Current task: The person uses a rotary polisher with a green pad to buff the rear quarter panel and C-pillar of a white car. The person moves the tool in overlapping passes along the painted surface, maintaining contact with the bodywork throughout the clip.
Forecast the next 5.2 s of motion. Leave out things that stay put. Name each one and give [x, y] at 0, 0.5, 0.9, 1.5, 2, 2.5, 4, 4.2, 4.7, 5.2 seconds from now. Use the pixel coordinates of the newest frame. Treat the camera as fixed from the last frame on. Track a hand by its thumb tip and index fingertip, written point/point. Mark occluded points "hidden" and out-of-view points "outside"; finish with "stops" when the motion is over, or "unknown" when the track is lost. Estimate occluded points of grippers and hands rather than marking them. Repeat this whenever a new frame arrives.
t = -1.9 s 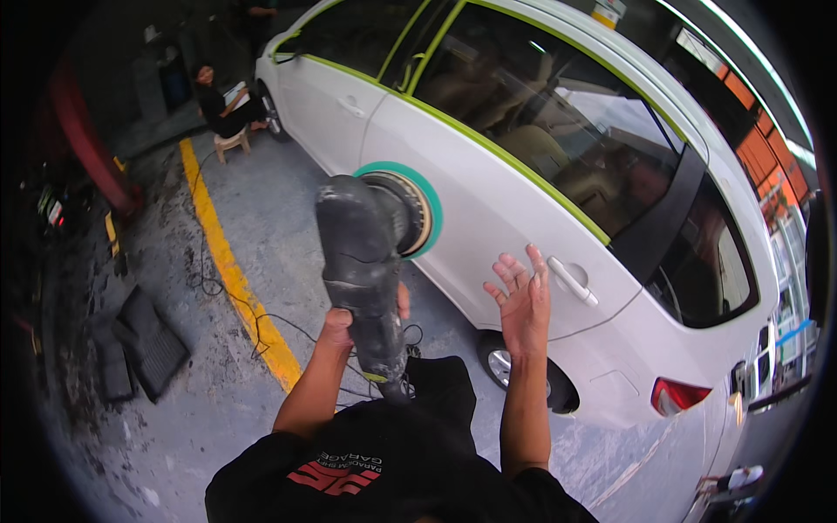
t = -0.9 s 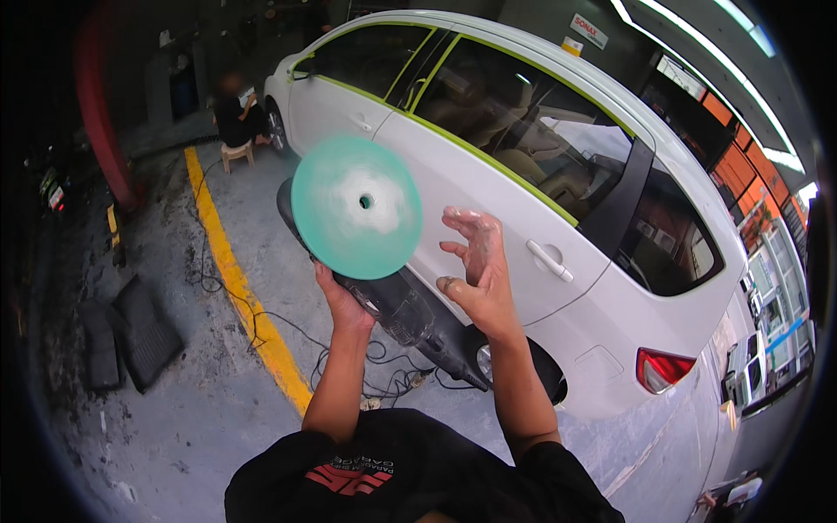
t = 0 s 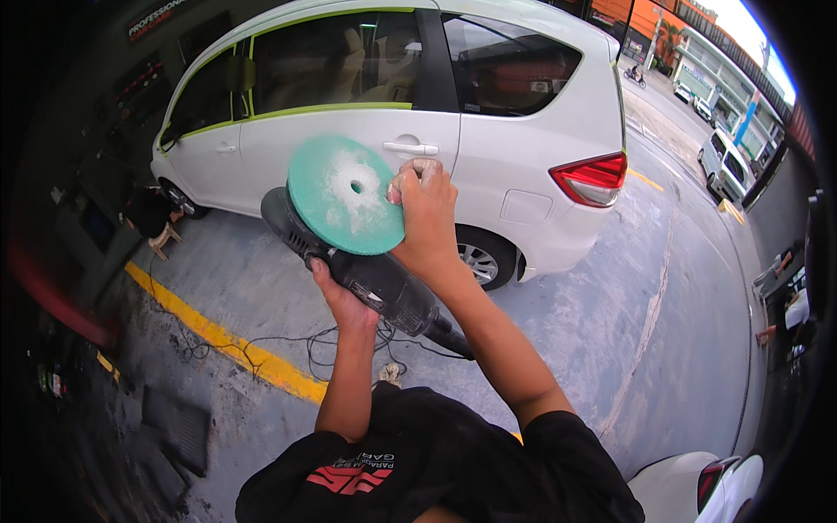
black rotary polisher with green pad: [362, 268] [374, 230] [373, 205] [416, 175] [452, 148] [487, 72] [562, 45] [525, 33] [472, 9] [599, 37]
left hand: [307, 256]/[330, 226] [330, 221]/[356, 201] [339, 193]/[362, 182] [398, 161]/[401, 156] [438, 141]/[430, 138] [523, 90]/[504, 76] [579, 45]/[579, 25] [536, 25]/[533, 4] outside [606, 23]/[600, 14]
right hand: [383, 215]/[397, 196] [408, 223]/[393, 159] [434, 195]/[412, 150] [480, 182]/[456, 145] [512, 204]/[517, 173] [516, 151]/[538, 126] [566, 79]/[577, 74] [530, 66]/[540, 57] [482, 38]/[487, 20] [611, 53]/[613, 47]

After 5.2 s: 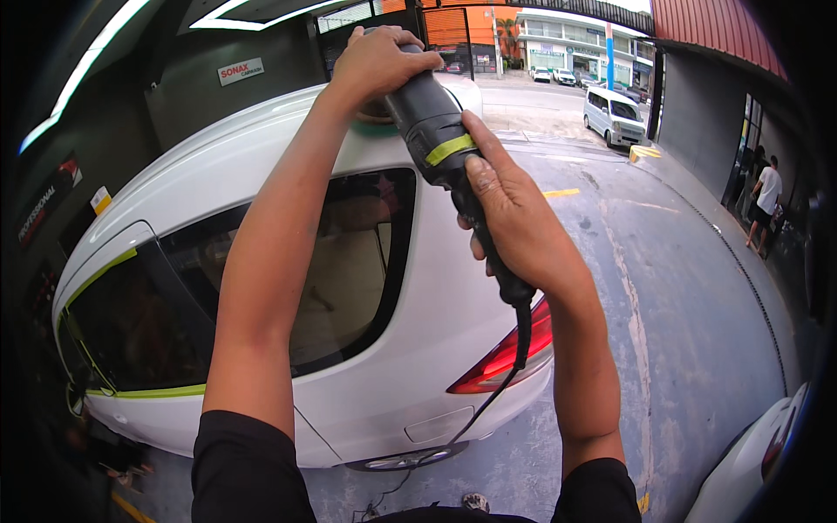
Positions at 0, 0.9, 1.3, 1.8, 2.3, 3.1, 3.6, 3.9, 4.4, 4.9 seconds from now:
black rotary polisher with green pad: [421, 111] [138, 256] [187, 251] [444, 179] [265, 221] [373, 196] [452, 150] [477, 155] [515, 159] [295, 201]
left hand: [427, 62]/[409, 48] [135, 212]/[126, 185] [189, 204]/[177, 176] [491, 139]/[478, 115] [277, 162]/[268, 143] [388, 132]/[385, 113] [470, 94]/[454, 78] [491, 100]/[478, 84] [544, 119]/[530, 105] [289, 139]/[285, 122]
right hand: [467, 162]/[464, 124] [177, 334]/[157, 288] [248, 343]/[225, 295] [463, 279]/[490, 232] [319, 336]/[309, 264] [403, 324]/[430, 267] [481, 272]/[508, 213] [496, 273]/[523, 217] [540, 266]/[566, 227] [345, 338]/[347, 271]

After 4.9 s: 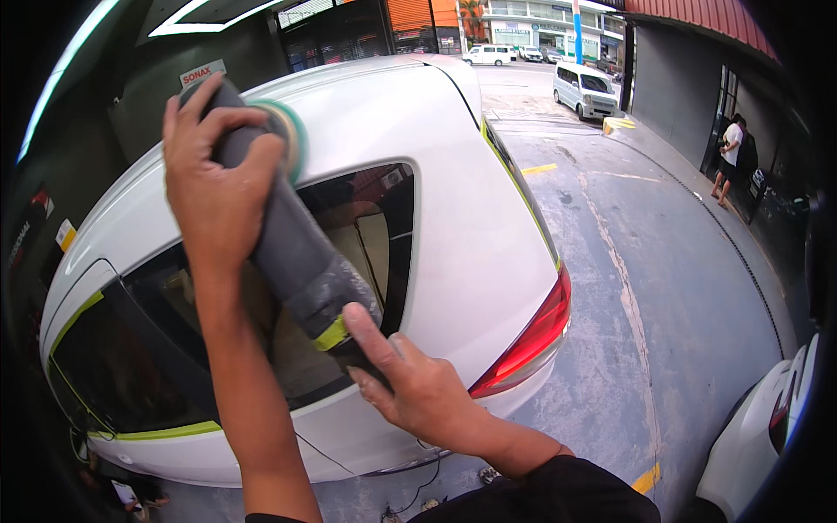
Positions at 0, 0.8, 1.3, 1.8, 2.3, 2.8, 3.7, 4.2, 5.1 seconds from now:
black rotary polisher with green pad: [275, 222] [440, 196] [149, 298] [284, 316] [176, 360] [317, 305] [186, 353] [219, 334] [247, 350]
left hand: [259, 140]/[252, 119] [471, 126]/[453, 104] [125, 238]/[115, 219] [273, 328]/[261, 324] [160, 350]/[146, 331] [321, 309]/[307, 300] [173, 349]/[157, 327] [210, 336]/[198, 317] [238, 372]/[223, 356]
right hand: [357, 377]/[352, 307] [491, 339]/[520, 279] [238, 402]/[204, 353] [374, 435]/[380, 411] [292, 453]/[268, 428] [421, 428]/[426, 396] [331, 459]/[293, 435] [361, 458]/[328, 429] [360, 456]/[347, 444]

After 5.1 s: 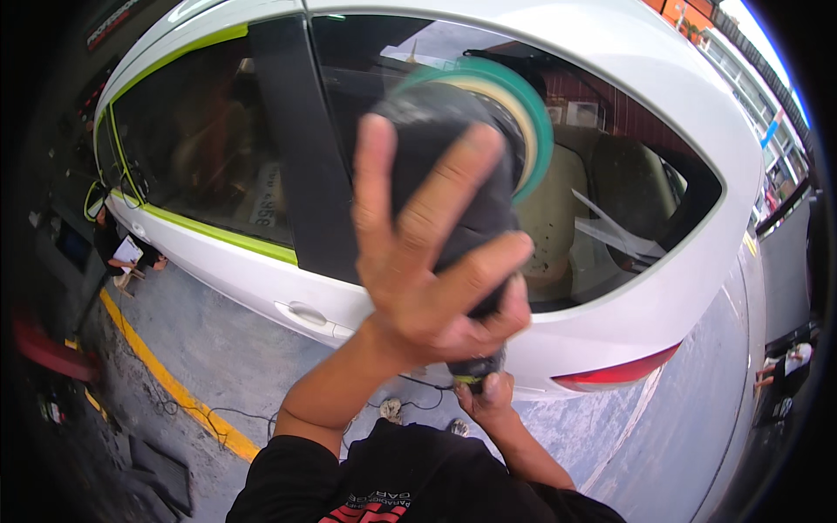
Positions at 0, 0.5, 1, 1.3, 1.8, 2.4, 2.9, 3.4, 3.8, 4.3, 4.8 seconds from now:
black rotary polisher with green pad: [451, 216] [433, 287] [380, 260] [330, 195] [339, 194] [363, 251] [328, 178] [325, 181] [431, 293] [523, 202] [499, 200]
left hand: [503, 267]/[514, 239] [469, 340]/[467, 319] [424, 304]/[419, 275] [362, 201]/[362, 146] [371, 207]/[365, 158] [419, 298]/[411, 270] [337, 179]/[341, 124] [353, 178]/[357, 123] [444, 348]/[445, 333] [486, 325]/[388, 244] [462, 323]/[434, 237]
right hand: [448, 383]/[469, 377] [460, 403]/[488, 387] [425, 388]/[451, 370] [387, 353]/[394, 321] [389, 357]/[405, 319] [411, 384]/[432, 366] [376, 333]/[380, 311] [375, 349]/[384, 314] [451, 404]/[473, 388] [464, 386]/[536, 379] [443, 385]/[515, 374]

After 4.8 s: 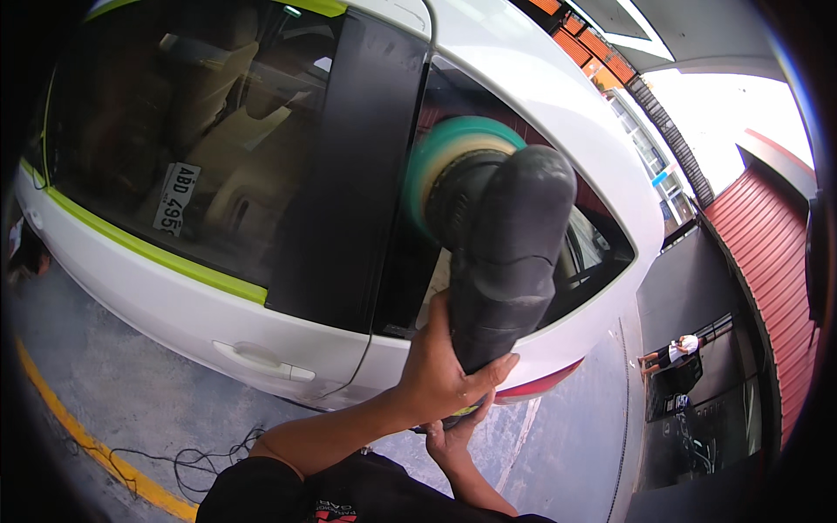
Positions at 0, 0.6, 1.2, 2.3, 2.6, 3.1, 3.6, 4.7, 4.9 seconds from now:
black rotary polisher with green pad: [497, 261] [429, 213] [570, 282] [503, 240] [437, 218] [571, 300] [485, 232] [486, 250] [530, 274]
left hand: [511, 360]/[472, 294] [485, 323]/[454, 250] [575, 360]/[550, 298] [512, 344]/[498, 257] [488, 335]/[484, 282] [584, 370]/[578, 311] [539, 343]/[526, 301] [541, 346]/[531, 291] [568, 360]/[561, 318]
right hand: [422, 415]/[492, 394] [416, 413]/[464, 361] [492, 422]/[524, 388] [417, 426]/[480, 390] [405, 418]/[469, 377] [502, 431]/[531, 402] [445, 421]/[499, 380] [459, 414]/[501, 373] [487, 416]/[527, 383]

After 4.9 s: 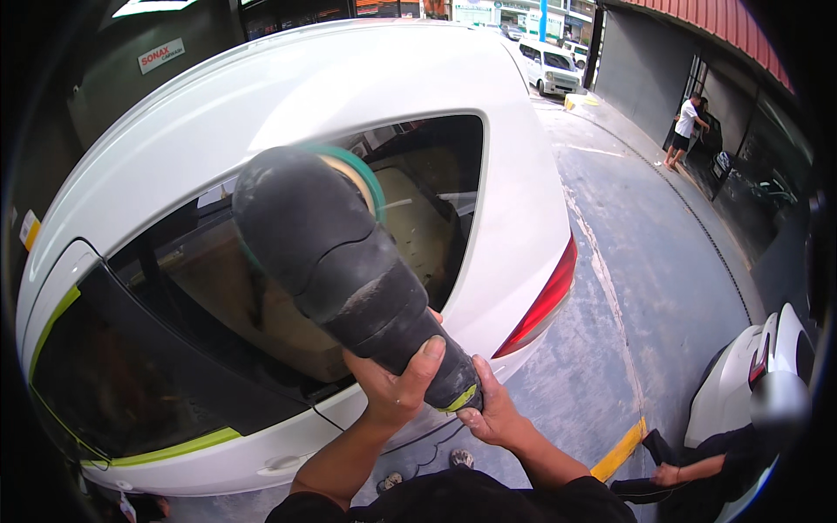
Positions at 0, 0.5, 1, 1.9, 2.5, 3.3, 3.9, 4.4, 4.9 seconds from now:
black rotary polisher with green pad: [347, 272] [510, 212] [270, 311] [461, 249] [369, 297] [429, 279] [385, 313] [343, 360] [396, 320]
left hand: [434, 345]/[404, 293] [556, 273]/[509, 224] [359, 379]/[327, 313] [501, 323]/[447, 259] [421, 387]/[383, 327] [475, 360]/[428, 306] [442, 390]/[410, 342] [434, 409]/[410, 370] [503, 338]/[469, 304]
right hand: [452, 413]/[473, 353] [534, 370]/[552, 318] [414, 433]/[427, 374] [484, 394]/[509, 340] [430, 429]/[455, 383] [473, 411]/[497, 359] [439, 431]/[466, 389] [423, 447]/[438, 409] [481, 403]/[489, 356]

